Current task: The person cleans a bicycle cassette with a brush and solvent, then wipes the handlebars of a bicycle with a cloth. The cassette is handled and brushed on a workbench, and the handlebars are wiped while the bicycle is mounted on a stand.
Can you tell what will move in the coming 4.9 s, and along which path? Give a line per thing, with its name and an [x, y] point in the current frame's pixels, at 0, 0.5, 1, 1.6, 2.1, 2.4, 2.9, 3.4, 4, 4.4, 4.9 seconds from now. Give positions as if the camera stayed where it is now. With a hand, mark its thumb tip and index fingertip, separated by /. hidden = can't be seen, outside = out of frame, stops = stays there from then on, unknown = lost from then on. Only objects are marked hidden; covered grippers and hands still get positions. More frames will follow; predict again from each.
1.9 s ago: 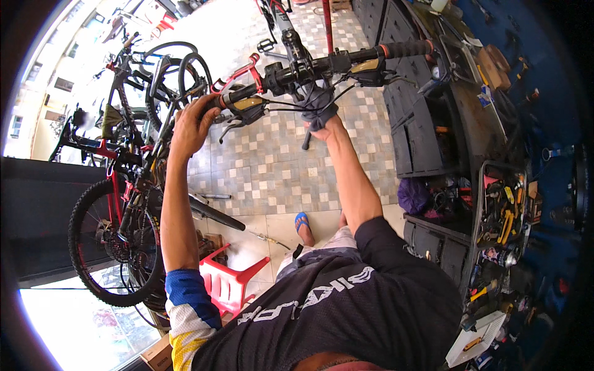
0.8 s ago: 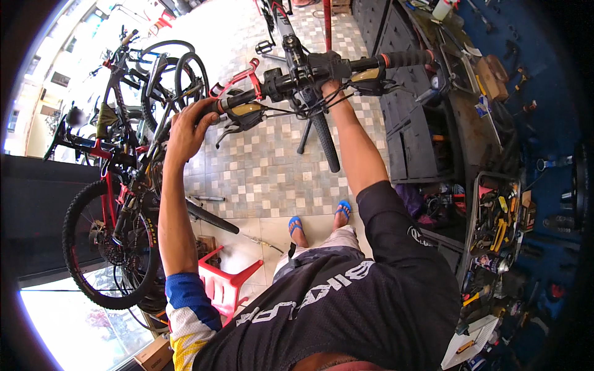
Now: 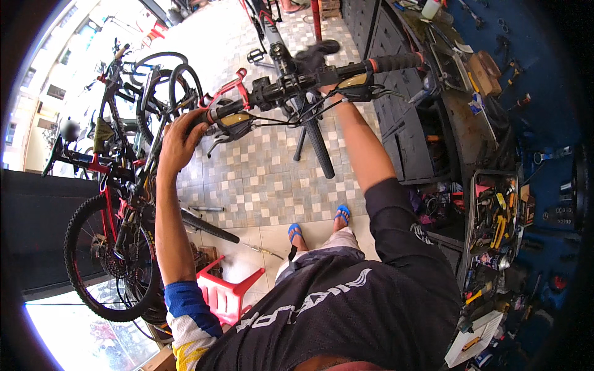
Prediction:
dark grey cloth: [316, 58] [315, 96] [314, 145] [298, 112] [320, 147] [317, 110] [309, 177] [314, 99] [282, 177] [253, 124] [239, 115]
black bicycle handlebar with red phone mount: [295, 85] [292, 87] [295, 84] [285, 90] [282, 92] [293, 89] [279, 94] [296, 83] [303, 82] [304, 78] [272, 93]
left hand: [205, 125]/[203, 111] [207, 134]/[203, 121] [213, 132]/[209, 118] [208, 137]/[203, 122] [206, 135]/[202, 121] [210, 133]/[206, 119] [213, 135]/[209, 121] [241, 153]/[234, 138] [249, 155]/[241, 141] [293, 172]/[276, 147] [241, 118]/[248, 112]
right hand: [308, 69]/[313, 68] [307, 83]/[309, 95] [301, 138]/[301, 146] [287, 92]/[280, 93] [307, 136]/[303, 137] [310, 101]/[303, 104] [300, 170]/[302, 171] [292, 107]/[295, 98] [287, 169]/[282, 166] [260, 118]/[252, 117] [310, 155]/[310, 137]

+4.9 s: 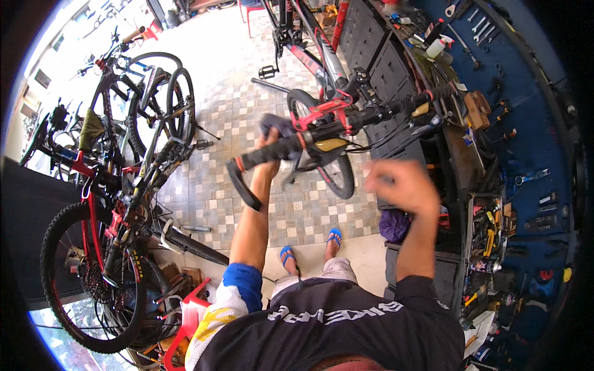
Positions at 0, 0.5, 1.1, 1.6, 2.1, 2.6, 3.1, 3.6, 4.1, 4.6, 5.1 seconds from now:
dark grey cloth: [275, 127] [318, 67] [312, 111] [297, 180] [348, 237] [420, 180] [382, 137] [354, 184] [306, 164] [337, 174] [341, 203]
black bicycle handlebar with red phone mount: [367, 116] [367, 116] [367, 116] [367, 116] [367, 116] [367, 116] [342, 108] [265, 97] [217, 110] [218, 123] [240, 115]
left hand: [279, 131]/[284, 126] [313, 63]/[315, 73] [310, 124]/[307, 127] [291, 183]/[301, 182] [338, 214]/[340, 229] [459, 208]/[458, 190] [466, 145]/[459, 117] [391, 223]/[372, 192] [336, 229]/[314, 216] [332, 236]/[307, 223] [342, 228]/[319, 212]
right hand: [374, 180]/[372, 163] [389, 111]/[401, 108] [405, 99]/[415, 103] [459, 86]/[458, 84] [346, 252]/[358, 222] [419, 193]/[416, 179] [402, 115]/[387, 113] [362, 164]/[344, 176] [297, 136]/[284, 148] [334, 151]/[319, 160] [327, 176]/[317, 175]

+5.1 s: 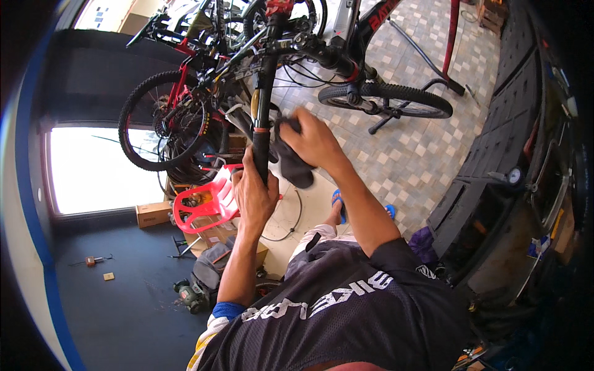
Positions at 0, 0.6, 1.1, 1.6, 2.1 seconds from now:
dark grey cloth: [291, 156] [288, 124] [284, 114] [290, 114] [297, 129]
black bicycle handlebar with red phone mount: [273, 46] [294, 33] [304, 28] [312, 51] [280, 104]
left hand: [269, 173]/[248, 145] [269, 162]/[252, 135] [256, 127]/[248, 122] [282, 106]/[258, 123] [291, 138]/[271, 159]
right hand: [284, 124]/[293, 121] [275, 90]/[282, 98] [285, 93]/[282, 92] [284, 106]/[287, 106] [415, 53]/[398, 60]

